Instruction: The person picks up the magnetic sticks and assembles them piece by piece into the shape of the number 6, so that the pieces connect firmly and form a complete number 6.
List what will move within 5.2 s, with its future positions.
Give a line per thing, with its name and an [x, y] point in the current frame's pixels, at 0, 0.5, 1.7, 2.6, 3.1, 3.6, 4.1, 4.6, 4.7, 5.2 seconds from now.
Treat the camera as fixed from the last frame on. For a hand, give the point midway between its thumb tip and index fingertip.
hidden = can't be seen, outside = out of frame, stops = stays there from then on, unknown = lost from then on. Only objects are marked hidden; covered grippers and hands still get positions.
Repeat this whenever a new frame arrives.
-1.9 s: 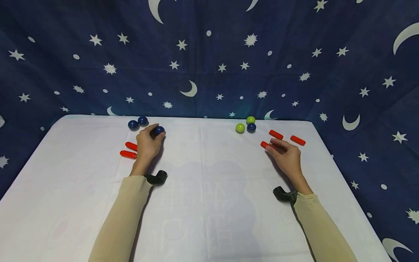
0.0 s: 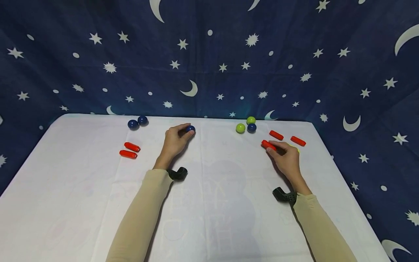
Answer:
red magnetic stick: [269, 146] [245, 138] [205, 131] stops
lime green magnetic ball: [240, 128] [240, 128] [240, 128] [240, 128] [240, 128] [240, 128] [239, 129] [235, 129] [231, 129] [215, 130]
right hand: [271, 146] [246, 138] [205, 130] [211, 126] [235, 121] [241, 126] [240, 128] [236, 128] [232, 127] [215, 129]

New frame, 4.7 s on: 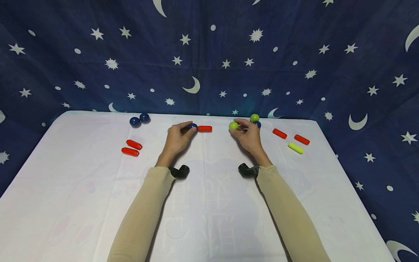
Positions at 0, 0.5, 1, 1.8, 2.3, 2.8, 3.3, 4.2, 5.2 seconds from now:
lime green magnetic ball: [234, 127] [218, 128] [216, 127] stops
left hand: [195, 125] [195, 124] [194, 124] [192, 123] [193, 123] [181, 122] [147, 127] [133, 138] [132, 140]
right hand: [234, 126] [218, 127] stops

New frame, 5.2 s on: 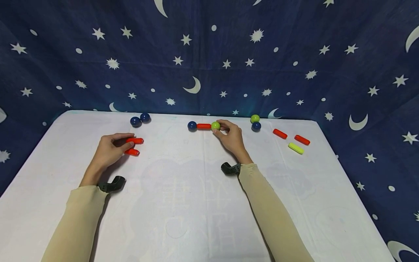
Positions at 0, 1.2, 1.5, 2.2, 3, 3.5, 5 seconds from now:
red magnetic stick: [135, 140] [142, 134] [153, 135] [178, 136] [192, 136] stops
left hand: [132, 140] [139, 133] [151, 135] [178, 134] [194, 134] [195, 134] [191, 129]

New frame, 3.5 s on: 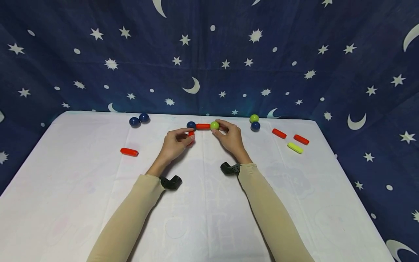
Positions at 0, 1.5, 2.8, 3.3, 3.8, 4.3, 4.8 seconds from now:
dark blue magnetic ball: [134, 122] [134, 122] [134, 122] [135, 122] [136, 123] [139, 120] [153, 120]
left hand: [194, 134] [190, 130] [133, 117] [134, 120] [134, 121] [138, 118] [153, 118]

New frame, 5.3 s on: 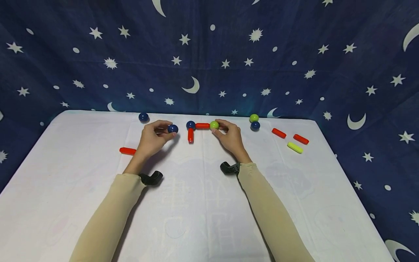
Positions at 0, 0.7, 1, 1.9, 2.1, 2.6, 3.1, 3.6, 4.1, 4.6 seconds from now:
dark blue magnetic ball: [173, 129] [185, 143] [188, 145] stops
left hand: [173, 129] [186, 144] [189, 147] [190, 146] [190, 146] [190, 145] [180, 138] [149, 137] [134, 147] [134, 153]

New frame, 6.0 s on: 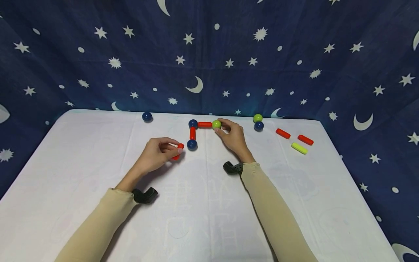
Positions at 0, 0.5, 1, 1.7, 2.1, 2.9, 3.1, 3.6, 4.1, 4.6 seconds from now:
red magnetic stick: [178, 151] [189, 155] stops
left hand: [181, 150] [190, 153] [191, 152] [192, 154] [192, 154] [173, 140] [165, 136] [150, 123] [144, 116] [146, 116]

